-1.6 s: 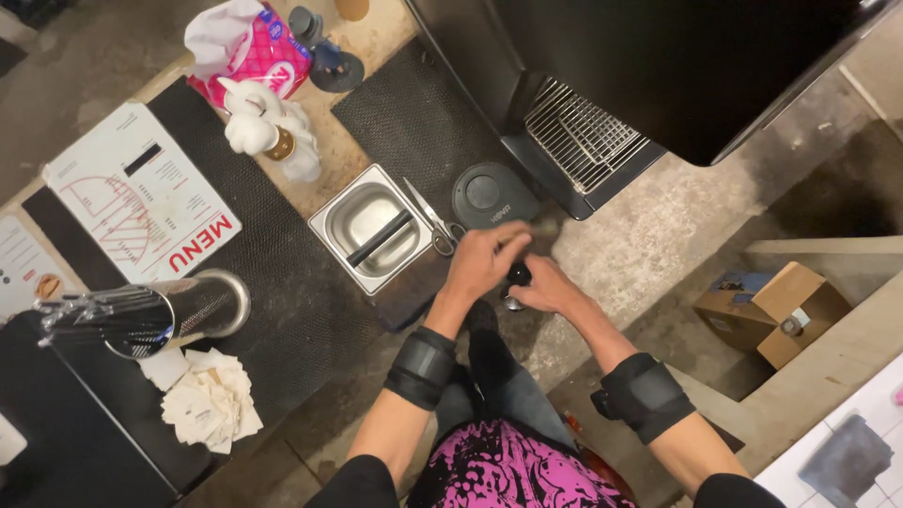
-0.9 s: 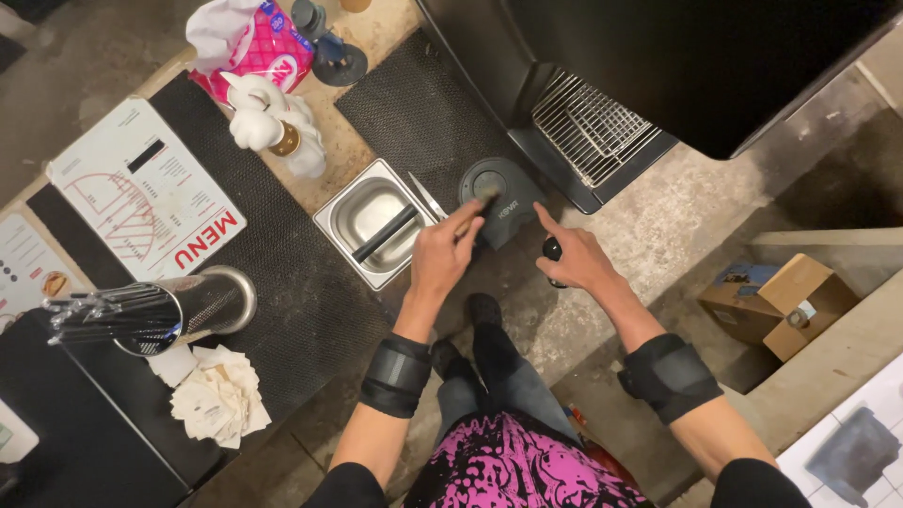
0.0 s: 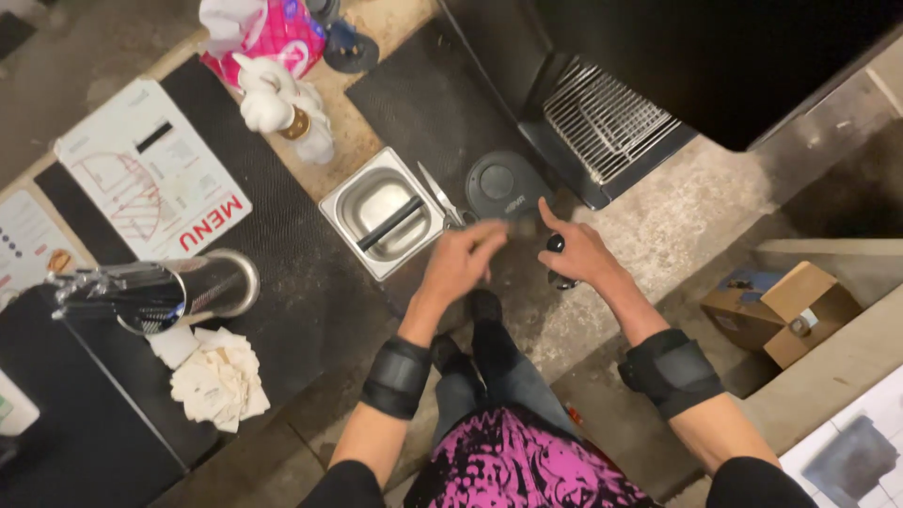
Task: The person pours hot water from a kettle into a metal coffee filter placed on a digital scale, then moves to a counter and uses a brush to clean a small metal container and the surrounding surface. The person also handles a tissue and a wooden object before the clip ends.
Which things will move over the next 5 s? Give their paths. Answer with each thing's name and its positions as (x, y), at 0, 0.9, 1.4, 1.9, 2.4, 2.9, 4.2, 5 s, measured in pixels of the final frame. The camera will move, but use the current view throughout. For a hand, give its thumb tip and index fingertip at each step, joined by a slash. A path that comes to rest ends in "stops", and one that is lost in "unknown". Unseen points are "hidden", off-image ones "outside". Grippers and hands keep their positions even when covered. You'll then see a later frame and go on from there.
small wooden-handled brush: (508, 233) (485, 199) (457, 224) (439, 229) (426, 220) (373, 173) (398, 145) (388, 69)
black-handled coffee tamper: (559, 260) (561, 259) (527, 217) (498, 179) stops
black-handled scissors: (443, 199) (443, 199) (443, 199) (443, 199) (443, 199) (443, 199) (453, 225) (506, 234)
left hand: (503, 239)/(508, 231) (491, 215)/(492, 204) (442, 222)/(445, 217) (426, 230)/(429, 225) (414, 225)/(420, 219) (379, 198)/(370, 177) (402, 161)/(402, 145) (401, 83)/(400, 71)
right hand: (543, 257)/(540, 196) (547, 258)/(541, 198) (516, 222)/(521, 203) (487, 186)/(488, 162) (478, 188)/(483, 163) (481, 203)/(497, 163) (447, 259)/(464, 223) (497, 265)/(513, 241)

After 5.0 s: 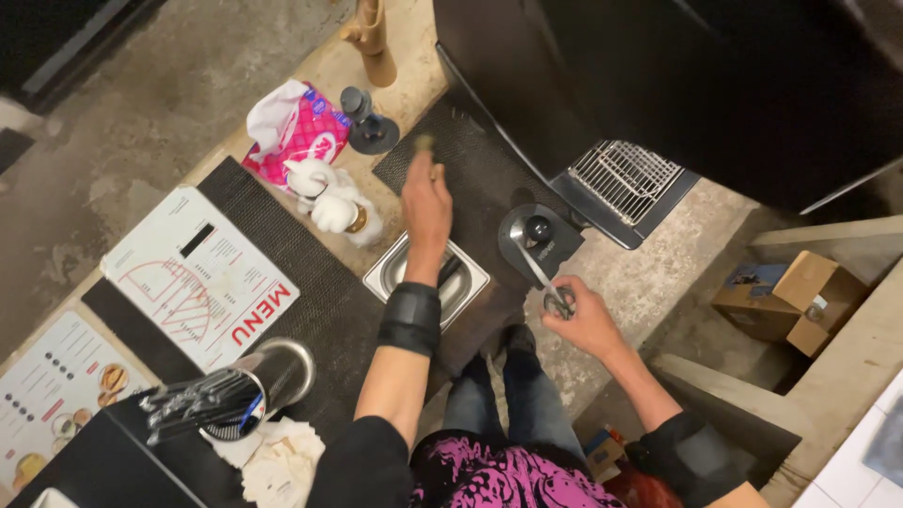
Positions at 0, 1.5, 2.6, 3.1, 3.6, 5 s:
small wooden-handled brush: (423, 157) (421, 219) (497, 309) (423, 304) (370, 327) (357, 356)
black-handled scissors: (547, 284) (551, 281) (549, 292) (491, 268) stops
left hand: (438, 168)/(433, 156) (442, 235)/(438, 225) (494, 306)/(493, 302) (426, 319)/(426, 311) (405, 358)/(400, 348) (372, 216)/(330, 205)
right hand: (544, 314)/(554, 288) (546, 307)/(559, 279) (545, 318)/(556, 293) (489, 292)/(494, 263) (478, 297)/(481, 268) (391, 221)/(386, 190)

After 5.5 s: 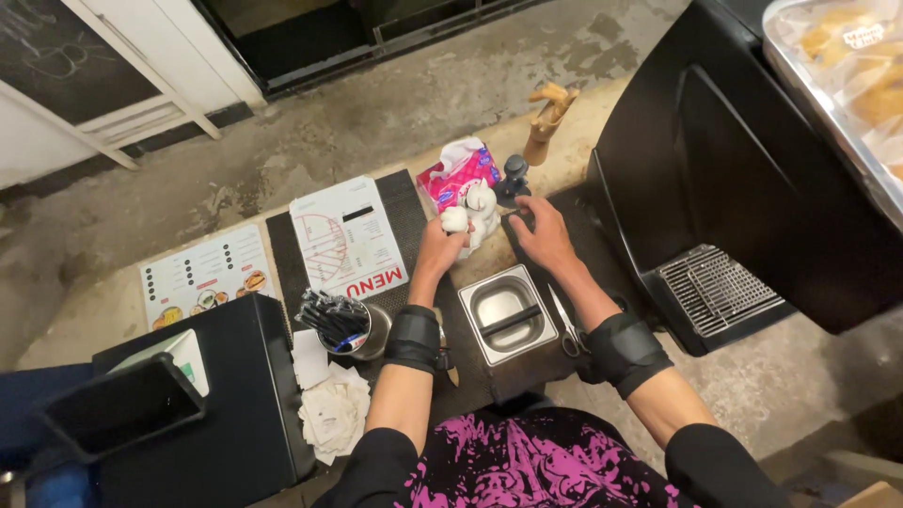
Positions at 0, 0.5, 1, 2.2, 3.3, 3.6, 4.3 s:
white lucky cat figurine: (471, 214) (467, 219) (461, 219) (453, 218) stops
left hand: (469, 232)/(469, 224) (457, 197)/(454, 207) (425, 183)/(441, 205) (403, 181)/(427, 198) (433, 182)/(415, 162) (422, 173)/(421, 170) (412, 154)/(401, 148)
right hand: (513, 219)/(517, 200) (491, 214)/(503, 186) (475, 221)/(489, 189) (469, 216)/(481, 190) (466, 163)/(471, 135) (467, 160)/(473, 131) (515, 144)/(511, 139)

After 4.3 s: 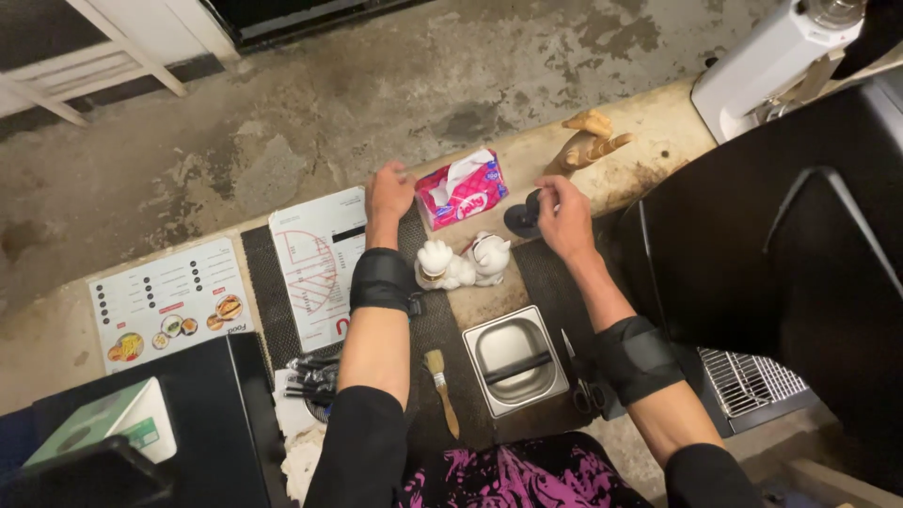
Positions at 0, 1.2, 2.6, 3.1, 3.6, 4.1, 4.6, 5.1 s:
left hand: (415, 174)/(403, 164) (550, 281)/(539, 254) (542, 254)/(515, 221) (542, 261)/(522, 225) (566, 264)/(555, 271) (580, 184)/(563, 159) (573, 155)/(571, 140) (560, 140)/(560, 125)
right hand: (544, 189)/(539, 181) (572, 240)/(571, 230) (562, 204)/(553, 202) (570, 206)/(563, 203) (593, 238)/(590, 226) (623, 181)/(634, 154) (612, 153)/(627, 121) (606, 147)/(614, 119)

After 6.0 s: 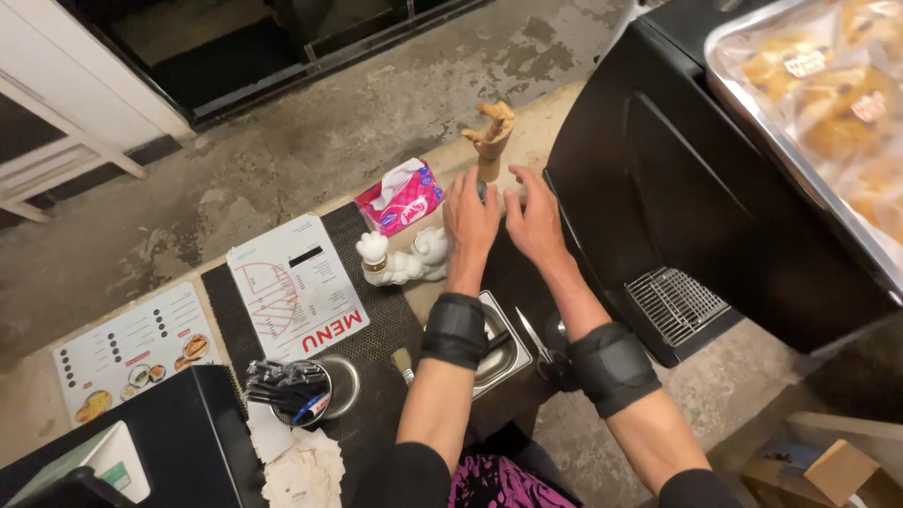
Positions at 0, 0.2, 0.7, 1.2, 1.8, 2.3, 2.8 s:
left hand: (492, 187)/(474, 166) (502, 228)/(484, 205) (544, 342)/(527, 308) (656, 447)/(642, 405) (767, 487)/(753, 438) (746, 378)/(714, 331) (723, 338)/(690, 298)
right hand: (510, 191)/(510, 167) (524, 236)/(525, 215) (583, 364)/(598, 339) (698, 470)/(725, 450) outside (814, 393)/(835, 371) (770, 320)/(788, 290)

